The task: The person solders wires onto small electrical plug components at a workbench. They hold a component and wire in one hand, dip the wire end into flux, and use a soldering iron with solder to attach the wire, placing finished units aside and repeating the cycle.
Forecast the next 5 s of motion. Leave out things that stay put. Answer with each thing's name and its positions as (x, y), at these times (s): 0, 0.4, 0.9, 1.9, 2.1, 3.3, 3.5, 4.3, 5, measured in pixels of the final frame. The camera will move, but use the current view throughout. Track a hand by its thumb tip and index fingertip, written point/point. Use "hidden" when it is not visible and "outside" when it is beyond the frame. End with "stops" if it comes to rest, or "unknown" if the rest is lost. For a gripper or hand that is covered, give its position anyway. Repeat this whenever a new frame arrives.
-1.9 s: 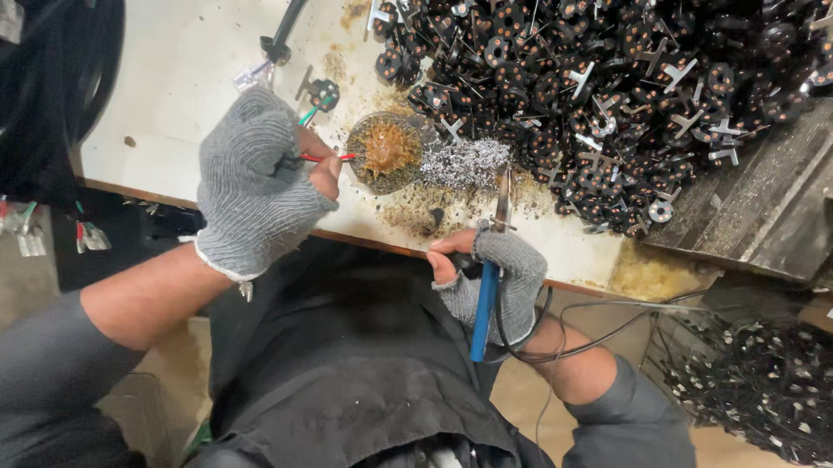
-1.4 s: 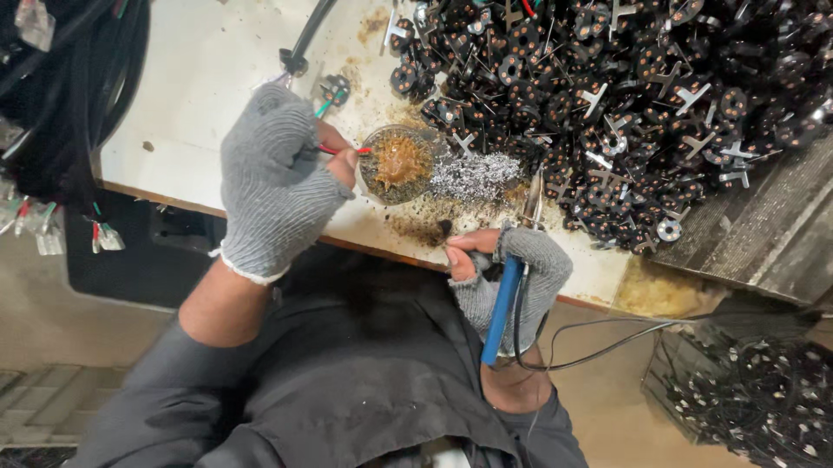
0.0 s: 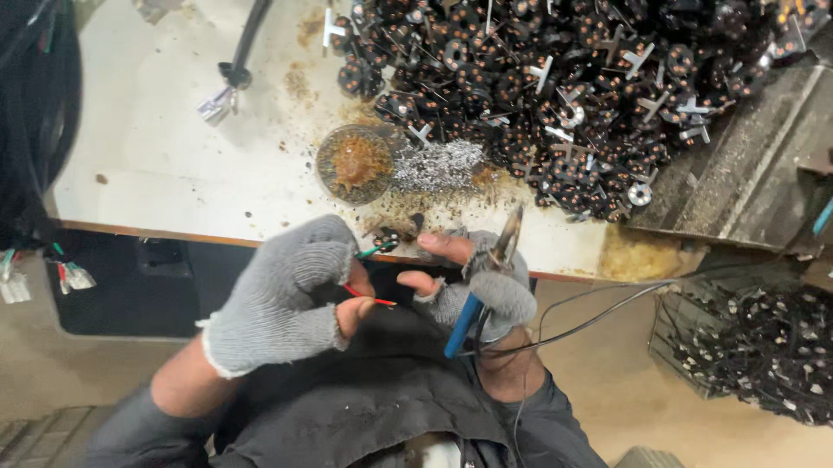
blue-handled soldering iron: (482, 286) (496, 258) (459, 243) (459, 244) (459, 245) (475, 277) (469, 282) (471, 280) (478, 277)
black cable with red and green wires and attached plug component: (346, 277) (407, 256) (401, 225) (403, 222) stops
left hand: (373, 317)/(352, 295) (419, 291)/(404, 271) (394, 242)/(385, 222) (401, 232)/(391, 220) (398, 239)/(392, 222) (403, 227)/(394, 222) (402, 233)/(394, 221) (402, 228)/(393, 217) (402, 225)/(393, 217)
right hand: (410, 269)/(443, 239) (431, 243)/(444, 224) (413, 230)/(426, 210) (414, 241)/(428, 215) (413, 240)/(427, 215) (445, 263)/(448, 246) (442, 268)/(447, 250) (442, 273)/(448, 253) (450, 269)/(455, 249)

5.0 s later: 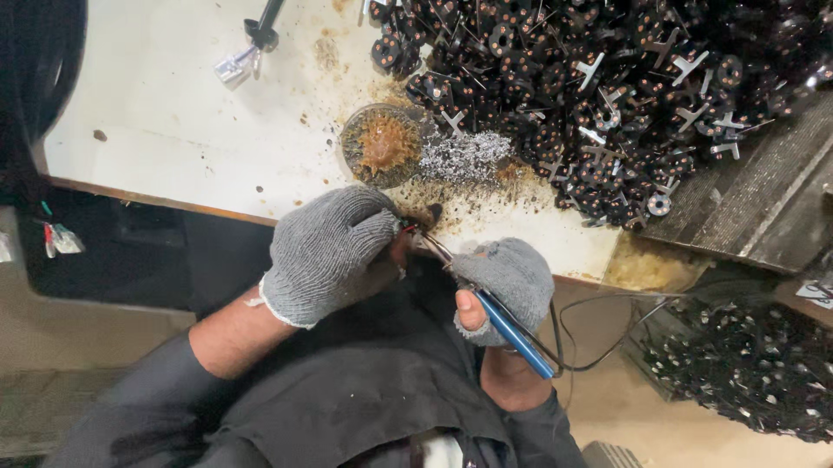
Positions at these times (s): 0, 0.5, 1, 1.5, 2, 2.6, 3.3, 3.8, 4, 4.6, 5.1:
blue-handled soldering iron: (485, 302) (488, 301) (486, 300) (492, 295) (496, 300) (495, 265) (471, 270) (596, 262) (598, 205) (454, 270) (494, 242)
left hand: (403, 236)/(394, 227) (404, 244)/(393, 231) (403, 241)/(395, 229) (401, 241)/(394, 227) (402, 253)/(395, 229) (403, 237)/(395, 229) (397, 244)/(393, 231) (395, 243)/(382, 238) (393, 251)/(379, 243) (387, 256)/(381, 233) (392, 243)/(388, 230)
right hand: (454, 291)/(460, 266) (457, 287)/(465, 261) (457, 285)/(462, 262) (463, 283)/(462, 257) (470, 285)/(475, 260) (458, 247)/(466, 244) (423, 253)/(427, 235) (534, 217)/(605, 221) (540, 179)/(613, 173) (416, 237)/(425, 230) (452, 218)/(476, 208)

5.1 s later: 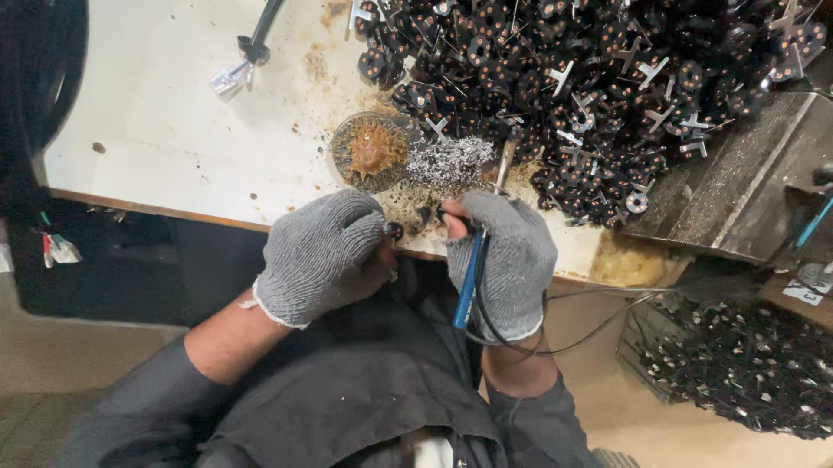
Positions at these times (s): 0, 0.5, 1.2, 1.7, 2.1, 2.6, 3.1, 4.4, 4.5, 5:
blue-handled soldering iron: (482, 241) (457, 272) (483, 253) (474, 255) (468, 254) (464, 255) (469, 248) (477, 284) (487, 280) (487, 285)
black cable with red and green wires and attached plug component: (391, 231) (389, 231) (393, 229) (351, 270) (368, 147) outside outside hidden hidden hidden
round black plug component: (441, 212) (441, 212) (447, 205) (435, 224) (431, 222) (420, 219) stops
black cable with red and green wires: hidden hidden hidden hidden hidden hidden (30, 13) (393, 298) (403, 291) (394, 287)
left hand: (384, 245)/(380, 233) (388, 255)/(378, 234) (390, 248)/(381, 235) (319, 295)/(331, 266) unknown
right hand: (441, 219)/(463, 208) (433, 252)/(437, 232) (435, 222)/(456, 198) (451, 228)/(442, 207) (442, 224)/(437, 206) (422, 238)/(430, 211) (410, 233)/(436, 210) (408, 294)/(432, 277) (414, 292)/(428, 283) (419, 295)/(430, 278)

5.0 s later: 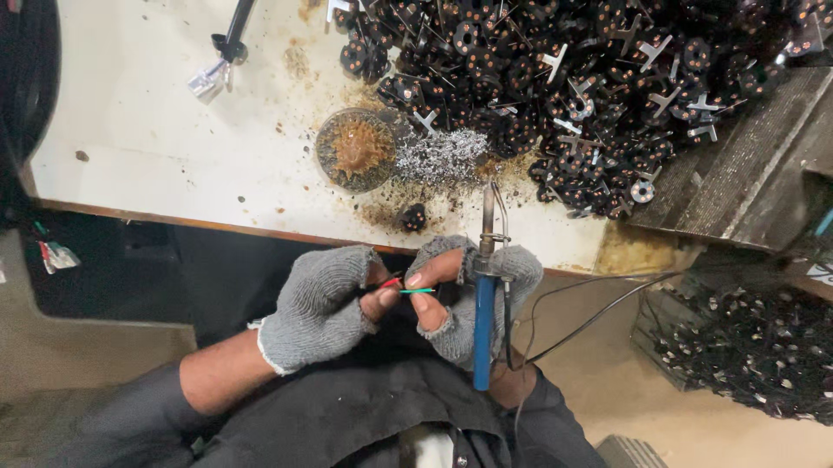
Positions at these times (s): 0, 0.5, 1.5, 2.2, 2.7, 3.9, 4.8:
blue-handled soldering iron: (485, 282) (479, 279) (489, 280) (481, 274) (496, 279) (460, 254) (478, 303)
black cable with red and green wires: (391, 286) (395, 297) (385, 294) (374, 279) (309, 291) (282, 143) (379, 248)
left hand: (396, 296)/(381, 290) (392, 302)/(384, 326) (394, 310)/(377, 319) (390, 288)/(381, 277) (354, 258)/(338, 270) (321, 157)/(292, 160) (384, 269)/(369, 242)
right hand: (416, 294)/(427, 276) (410, 295)/(418, 284) (413, 294)/(419, 287) (407, 285)/(429, 265) (426, 252)/(450, 245) (405, 241)/(431, 240) (446, 295)/(451, 272)

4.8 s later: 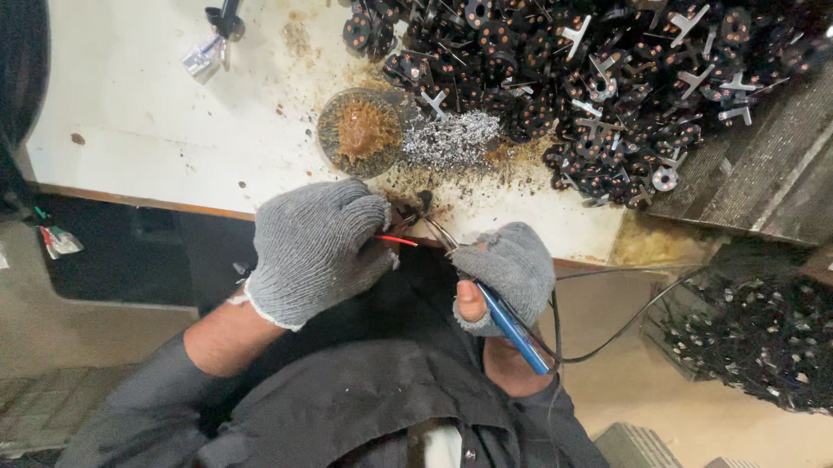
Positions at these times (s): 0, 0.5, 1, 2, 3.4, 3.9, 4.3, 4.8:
blue-handled soldering iron: (487, 294) (477, 290) (473, 290) (488, 291) (473, 293) (487, 292) (475, 279) (457, 277)
left hand: (390, 257)/(375, 229) (391, 256)/(378, 227) (391, 252)/(382, 228) (395, 252)/(386, 225) (394, 246)/(383, 224) (394, 245)/(382, 222) (395, 249)/(382, 223) (398, 237)/(378, 221)
right hand: (453, 285)/(459, 261) (446, 281)/(452, 258) (442, 279)/(447, 261) (456, 282)/(459, 261) (445, 288)/(450, 266) (457, 278)/(464, 259) (451, 258)/(460, 251) (427, 269)/(433, 262)

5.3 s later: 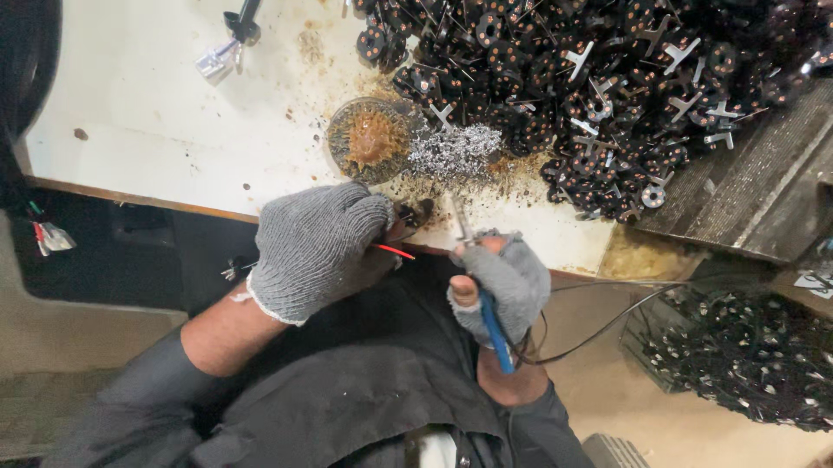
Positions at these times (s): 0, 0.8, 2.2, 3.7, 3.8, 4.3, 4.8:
blue-handled soldering iron: (484, 289) (469, 260) (498, 263) (492, 238) (494, 240) (493, 239) (496, 251)
round black plug component: (409, 216) (396, 215) (401, 220) (292, 55) (289, 53) (290, 51) hidden
black cable with red and green wires: (383, 244) (375, 244) (395, 264) (297, 126) (291, 125) (297, 126) (293, 215)
left hand: (399, 235)/(375, 233) (388, 247)/(364, 228) (398, 287)/(393, 271) (341, 146)/(309, 141) (337, 146)/(308, 140) (336, 148)/(311, 139) (326, 220)/(302, 223)
right hand: (446, 271)/(460, 252) (438, 232)/(444, 219) (423, 269)/(454, 250) (433, 232)/(459, 224) (431, 228)/(479, 212) (434, 222)/(486, 211) (429, 228)/(459, 218)

